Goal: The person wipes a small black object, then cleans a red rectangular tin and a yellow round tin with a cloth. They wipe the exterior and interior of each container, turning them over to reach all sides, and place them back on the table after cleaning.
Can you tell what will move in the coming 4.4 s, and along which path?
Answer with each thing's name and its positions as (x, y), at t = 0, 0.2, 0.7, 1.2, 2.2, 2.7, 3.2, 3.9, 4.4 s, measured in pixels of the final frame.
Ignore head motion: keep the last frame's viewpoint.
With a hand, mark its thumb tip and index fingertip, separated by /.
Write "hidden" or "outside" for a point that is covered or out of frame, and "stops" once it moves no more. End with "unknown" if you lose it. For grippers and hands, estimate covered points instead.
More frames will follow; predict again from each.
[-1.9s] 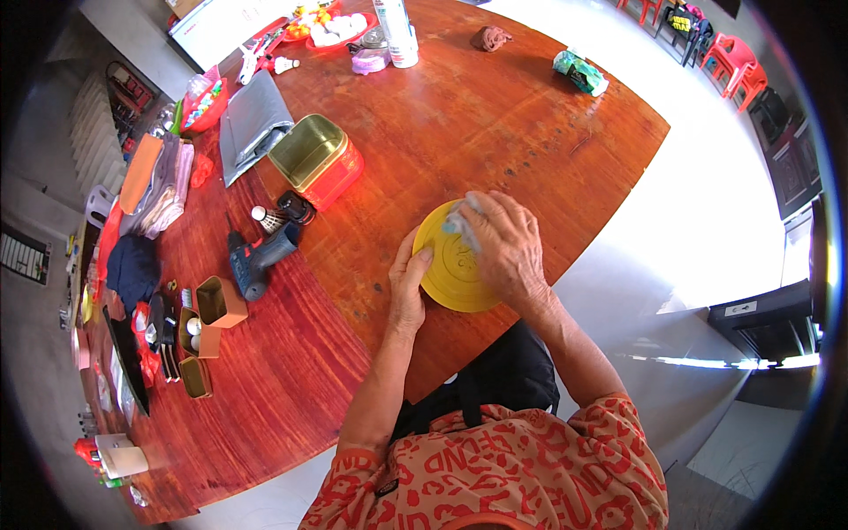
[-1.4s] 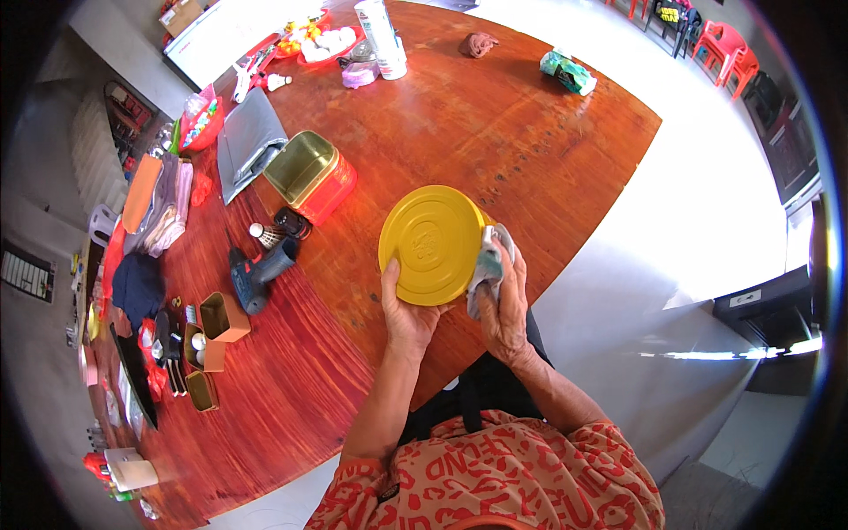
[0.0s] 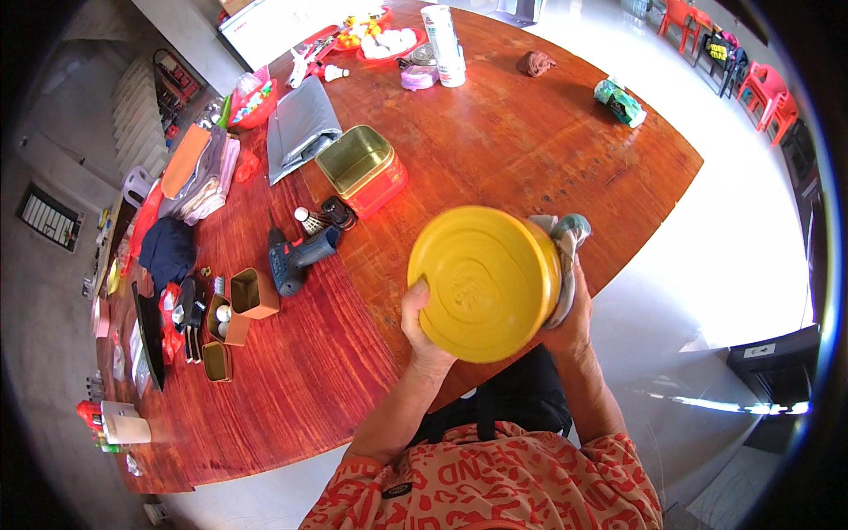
yellow round tin: (482, 282) (473, 260) (442, 237) (494, 272) (452, 256) (457, 262) (451, 256) (455, 285) (462, 298)
grey and blue cloth: (564, 262) (545, 301) (546, 292) (558, 241) (504, 283) (525, 226) (493, 318) (540, 301) (476, 293)
left hand: (412, 283)/(446, 252) (402, 274)/(431, 239) (399, 269)/(417, 236) (455, 313)/(427, 269) (406, 268)/(441, 246) (413, 282)/(458, 257) (390, 273)/(414, 246) (419, 293)/(426, 272) (429, 303)/(418, 276)
right hand: (572, 252)/(542, 240) (518, 294)/(527, 264) (557, 291)/(541, 275) (536, 279)/(535, 240) (468, 310)/(493, 265) (532, 224)/(508, 217) (489, 314)/(489, 305) (537, 307)/(545, 280) (486, 314)/(482, 282)

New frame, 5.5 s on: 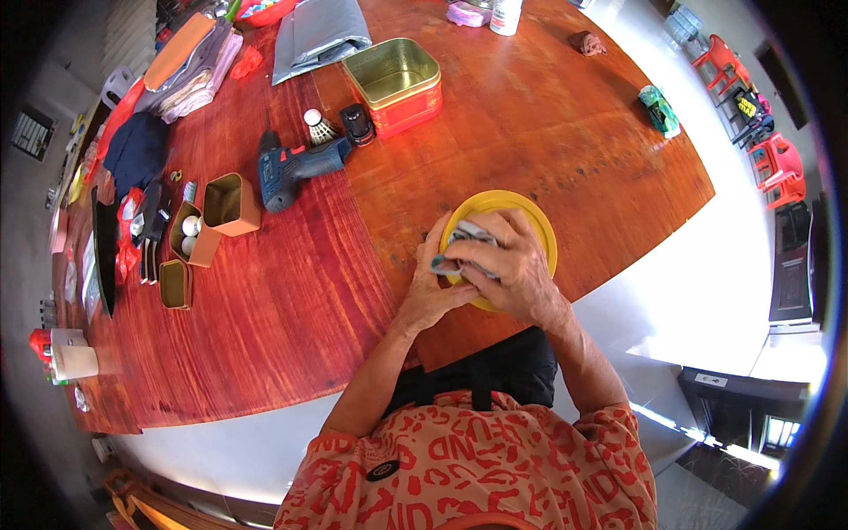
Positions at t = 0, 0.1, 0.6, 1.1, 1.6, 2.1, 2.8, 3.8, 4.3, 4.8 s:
yellow round tin: (500, 249) (497, 252) (494, 247) (496, 247) (494, 244) (493, 246) (503, 247) (499, 246) (486, 239) (492, 226)
grey and blue cloth: (464, 248) (465, 224) (462, 205) (444, 219) (502, 225) (462, 197) (474, 315) (428, 283) (494, 251) (530, 210)
left hand: (477, 288)/(447, 217) (478, 284)/(450, 217) (475, 275)/(447, 215) (470, 273)/(444, 217) (465, 265)/(443, 214) (466, 267)/(442, 215) (442, 212)/(468, 216) (433, 215)/(463, 217) (455, 234)/(411, 194) (489, 280)/(490, 188)
right hand: (467, 267)/(455, 254) (466, 242)/(455, 230) (478, 237)/(468, 215) (459, 231)/(448, 209) (516, 247)/(509, 218) (476, 213)/(472, 175) (493, 319)/(475, 301) (459, 296)/(455, 268) (512, 261)/(509, 231) (547, 213)/(541, 189)

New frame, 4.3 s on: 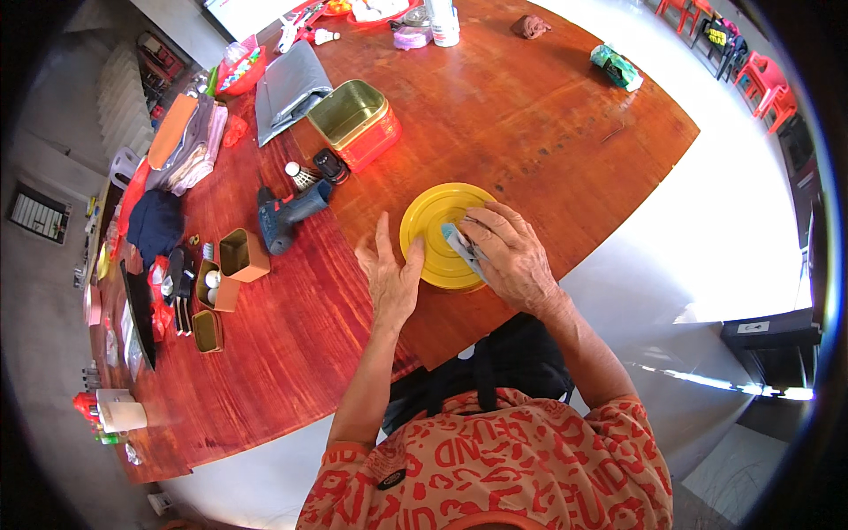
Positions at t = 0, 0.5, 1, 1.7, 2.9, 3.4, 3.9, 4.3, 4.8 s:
yellow round tin: (450, 237) (458, 226) (423, 243) (424, 236) (428, 234) (432, 237) (421, 238) (433, 232) (428, 245)
grey and blue cloth: (461, 246) (492, 202) (423, 233) (412, 253) (419, 226) (427, 187) (387, 208) (429, 174) (402, 211)
left hand: (426, 240)/(384, 215) (470, 275)/(447, 191) (441, 287)/(398, 224) (425, 277)/(385, 222) (430, 293)/(391, 212) (452, 276)/(397, 209) (440, 274)/(395, 217) (455, 272)/(405, 207) (443, 290)/(390, 224)
right hand: (483, 253)/(468, 225) (507, 199)/(500, 179) (434, 246)/(432, 209) (426, 269)/(418, 239) (426, 255)/(417, 223) (441, 215)/(426, 190) (412, 216)/(399, 196) (448, 189)/(438, 170) (426, 225)/(411, 203)

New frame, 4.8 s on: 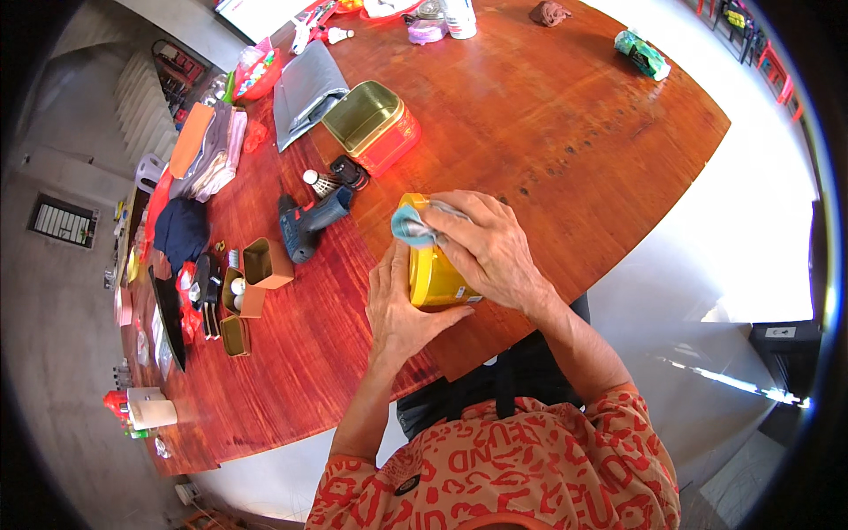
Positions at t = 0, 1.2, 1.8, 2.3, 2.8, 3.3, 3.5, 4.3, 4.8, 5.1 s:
yellow round tin: (447, 256) (442, 244) (438, 252) (434, 260) (435, 262) (449, 267) (454, 279) (445, 286) stops
grey and blue cloth: (416, 225) (436, 195) (433, 198) (474, 248) (464, 242) (527, 217) (431, 279) (422, 274) (471, 231) (422, 302)
left hand: (464, 302)/(407, 235) (472, 287)/(400, 224) (474, 294)/(399, 235) (474, 301)/(395, 260) (455, 334)/(382, 268) (455, 314)/(406, 219) (473, 324)/(413, 245) (471, 319)/(406, 255) (464, 320)/(393, 259) (466, 329)/(394, 266)
right hand: (442, 239)/(425, 218) (460, 218)/(446, 196) (456, 218)/(449, 196) (437, 299)/(486, 222) (459, 311)/(466, 227) (529, 216)/(531, 206) (445, 301)/(435, 276) (440, 294)/(426, 280) (473, 238)/(464, 226) (445, 302)/(434, 294)

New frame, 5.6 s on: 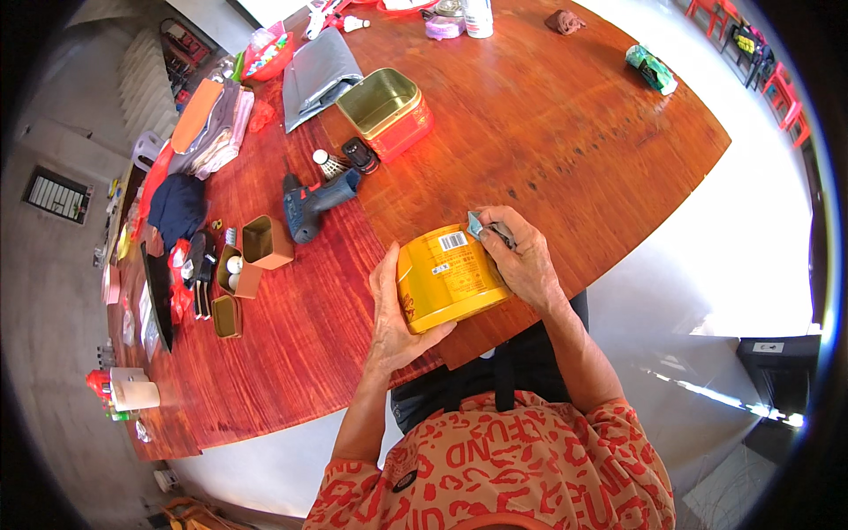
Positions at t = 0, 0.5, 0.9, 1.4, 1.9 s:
grey and blue cloth: (482, 228) (448, 258) (455, 246) (459, 239) (449, 247)
left hand: (455, 322)/(393, 248) (474, 314)/(404, 244) (475, 315)/(405, 246) (475, 320)/(406, 251) (475, 313)/(407, 249)
right hand: (480, 238)/(480, 223) (457, 268)/(455, 259) (465, 255)/(461, 246) (470, 254)/(461, 240) (461, 273)/(447, 244)

